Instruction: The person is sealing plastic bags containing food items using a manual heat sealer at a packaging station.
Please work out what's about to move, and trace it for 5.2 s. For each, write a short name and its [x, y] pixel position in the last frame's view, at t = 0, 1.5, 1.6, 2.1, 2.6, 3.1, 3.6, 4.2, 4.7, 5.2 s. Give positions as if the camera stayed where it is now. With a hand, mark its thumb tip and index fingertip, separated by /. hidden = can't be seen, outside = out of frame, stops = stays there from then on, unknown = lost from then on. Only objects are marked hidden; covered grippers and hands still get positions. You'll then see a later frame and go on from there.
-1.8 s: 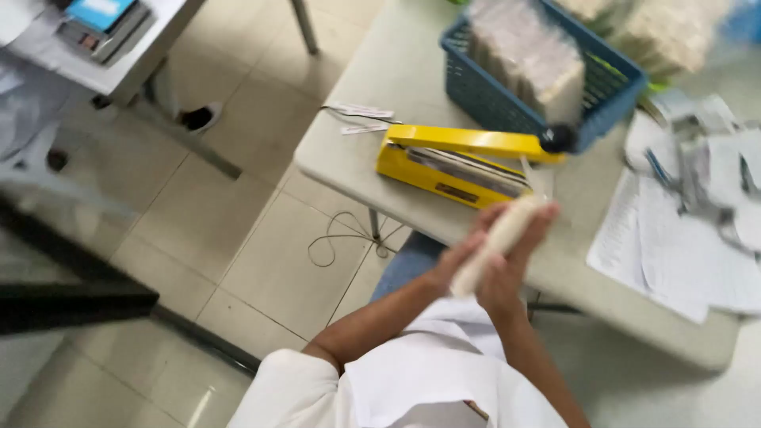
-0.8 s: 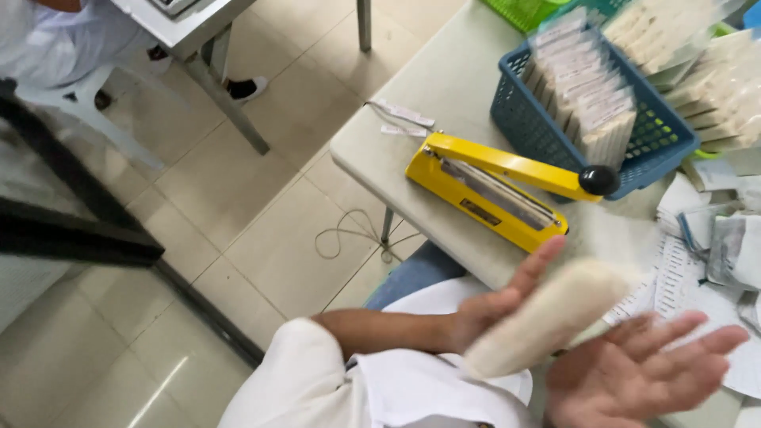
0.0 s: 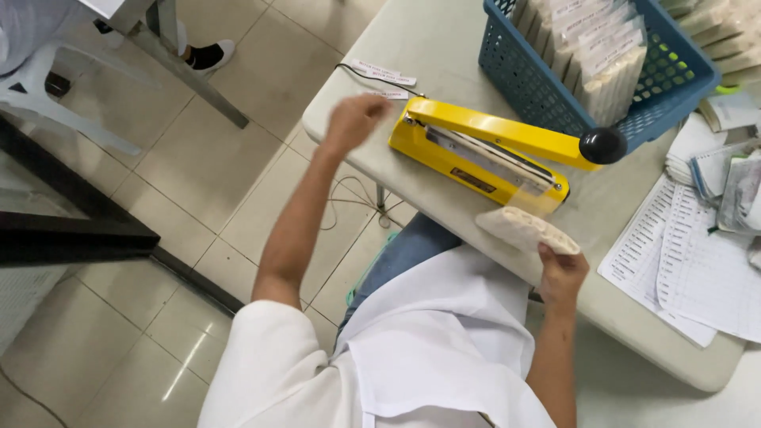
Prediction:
printed paper label strip: [388, 94] [578, 213] [630, 230] [658, 260] [636, 258] [623, 246] [607, 229] [613, 242] [620, 249] [593, 232]
left hand: [391, 115]/[395, 108] [495, 176]/[502, 175] [528, 191]/[536, 193] [557, 215]/[563, 218] [542, 226]/[552, 222] [527, 225]/[554, 192] [534, 223]/[547, 202] [545, 220]/[534, 218] [541, 220]/[538, 222] [518, 242]/[527, 218]
right hand: [538, 240]/[547, 234] [560, 232]/[560, 228] [557, 234]/[558, 228] [557, 235]/[557, 229] [583, 232]/[562, 226] [595, 230]/[568, 223] [595, 234]/[562, 223] [594, 233]/[560, 225] [594, 232]/[561, 225] [598, 228]/[567, 223]

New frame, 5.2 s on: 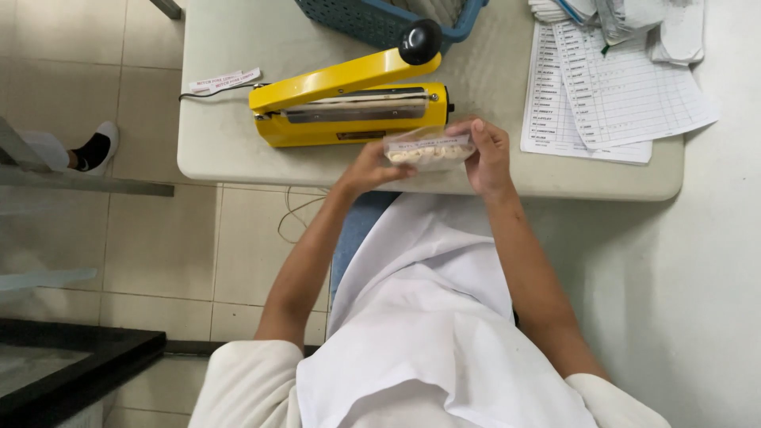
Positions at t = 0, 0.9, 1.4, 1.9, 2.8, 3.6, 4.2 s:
clear bag of spring rolls: [429, 151] [352, 165] [357, 156] [371, 172] outside outside outside
blue basket of sealed packs: [390, 18] [390, 18] [390, 18] [390, 18] [390, 18] outside outside
printed paper label strip: [428, 141] [364, 114] [361, 112] [361, 120] hidden hidden hidden
left hand: [416, 173]/[412, 147] [352, 144]/[360, 144] [351, 145]/[357, 143] [356, 158]/[354, 136] outside [280, 66]/[256, 48] [247, 20]/[214, 9]
right hand: [476, 119]/[451, 129] [404, 49]/[419, 72] [412, 55]/[418, 78] [404, 23]/[401, 39] [591, 195]/[583, 190] outside [457, 2]/outside

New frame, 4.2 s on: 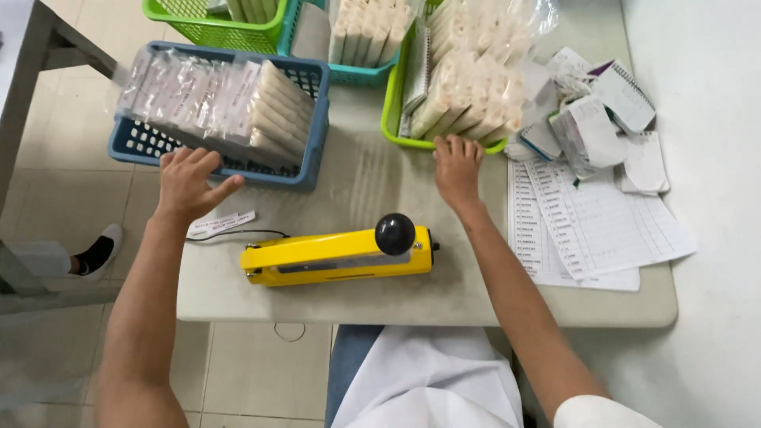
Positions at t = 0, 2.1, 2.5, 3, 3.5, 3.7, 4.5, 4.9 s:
blue basket of sealed packs: [221, 117] [245, 107] stops
green basket of spring roll bags: [458, 81] [428, 187] [428, 187] [428, 187] [428, 187] [428, 187] [432, 147] [433, 141]
small spiral notebook: [415, 65] hidden [733, 231] [705, 299] [626, 231] [602, 210] [592, 213] [592, 213]
empty clear plastic wrapper: hidden hidden [496, 294] [594, 387] [571, 280] [562, 241] [558, 247] [558, 247]
right hand: [437, 150]/[437, 139] [502, 248]/[516, 231] [582, 241]/[646, 199] [723, 315]/[714, 311] unknown

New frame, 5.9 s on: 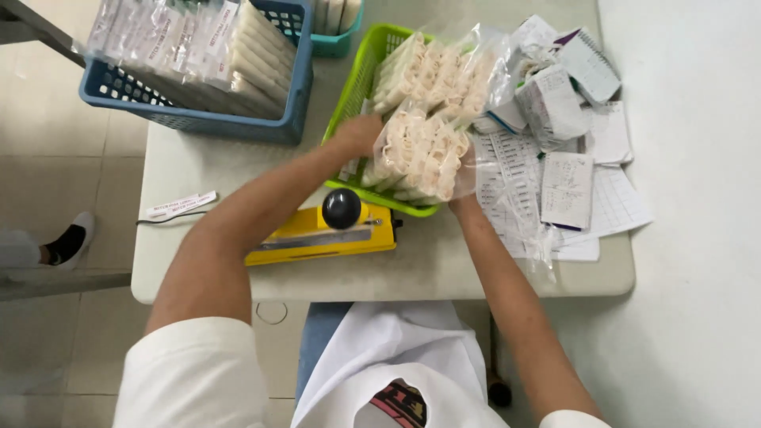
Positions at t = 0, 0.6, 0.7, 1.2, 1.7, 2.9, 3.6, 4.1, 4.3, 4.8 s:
clear bag of spring rolls: [390, 145] [387, 144] [383, 145] [397, 186] [423, 259] [420, 284] [393, 294] [373, 325] [370, 327] [327, 268]
left hand: [380, 133]/[374, 126] [401, 178]/[366, 140] [392, 175]/[374, 127] unknown
right hand: [467, 144]/[459, 147] [524, 224]/[512, 227] [529, 230]/[514, 234] [533, 244]/[528, 248] [438, 293]/[459, 255] [431, 262]/[447, 237] [405, 300]/[405, 269] [390, 319]/[387, 316] [391, 287]/[391, 288] [348, 199]/[344, 210]

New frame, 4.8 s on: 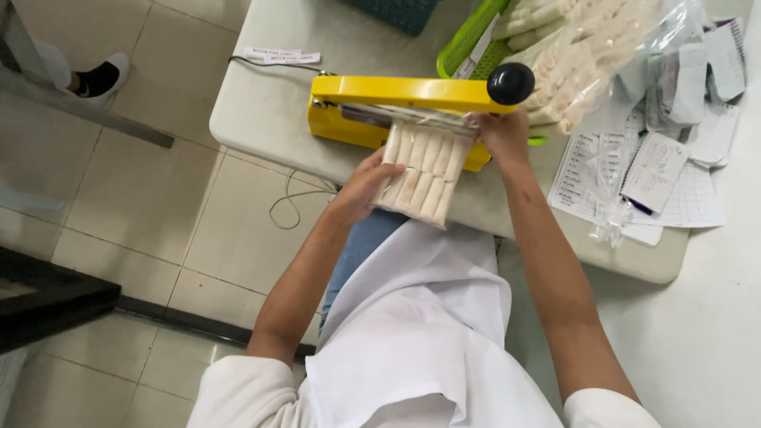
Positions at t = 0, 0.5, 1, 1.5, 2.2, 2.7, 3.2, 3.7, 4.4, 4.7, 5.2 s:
clear bag of spring rolls: [421, 169] [401, 153] [403, 157] [401, 161] [447, 185] [502, 206] [507, 194] [506, 197] [493, 207] [499, 206] [502, 213]
bunch of paper label strips: [478, 48] [478, 48] [478, 48] [478, 48] [478, 48] [478, 48] [474, 51] [468, 41] outside [292, 21] [276, 128]
left hand: [404, 167]/[403, 145] [383, 152]/[386, 140] [385, 150]/[386, 136] [389, 154]/[388, 135] [431, 202]/[434, 150] [470, 179]/[486, 181] [444, 53]/[461, 56] [437, 39]/[451, 42] outside [295, 40]/[288, 36] [263, 110]/[270, 119]
right hand: [478, 103]/[470, 113] [531, 7]/[498, 32] [481, 93]/[481, 113] [486, 97]/[487, 116] [506, 172]/[494, 174] [534, 218]/[533, 219] [542, 210]/[532, 209] [539, 214]/[531, 213] [533, 217]/[529, 213] [544, 218]/[543, 214] [547, 225]/[549, 221]

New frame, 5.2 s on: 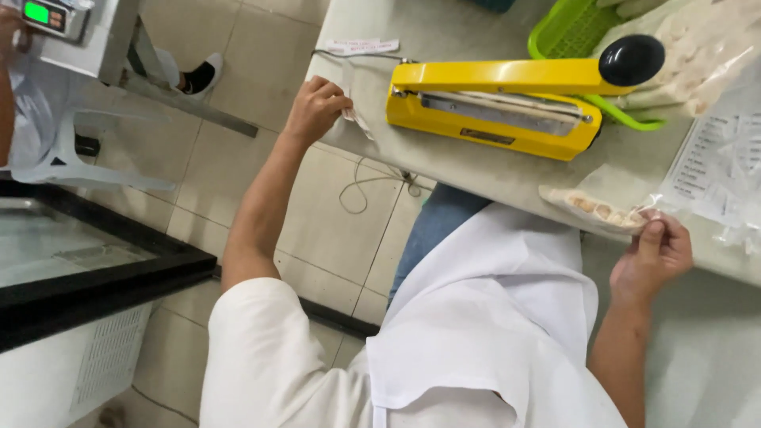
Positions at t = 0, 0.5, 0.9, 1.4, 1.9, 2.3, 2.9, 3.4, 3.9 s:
bunch of paper label strips: [354, 114] [341, 91] [357, 109] [352, 93] [349, 98] stops
printed paper label strip: hidden hidden hidden hidden [350, 74] [353, 64] [353, 45] [570, 137] [625, 179]
left hand: [342, 97]/[349, 106] [317, 95]/[327, 100] [345, 91]/[350, 108] [327, 90]/[354, 88] [352, 77]/[344, 74] [355, 71]/[349, 67] [355, 37]/[358, 42] [546, 146]/[553, 136] [599, 166]/[597, 167]
right hand: [657, 221]/[659, 216] [657, 219]/[657, 216] [647, 224]/[651, 218] [649, 225]/[651, 219] [658, 215]/[660, 210] [655, 215]/[658, 209] [654, 208]/[655, 202] [637, 195]/[634, 196] [624, 196]/[619, 192]

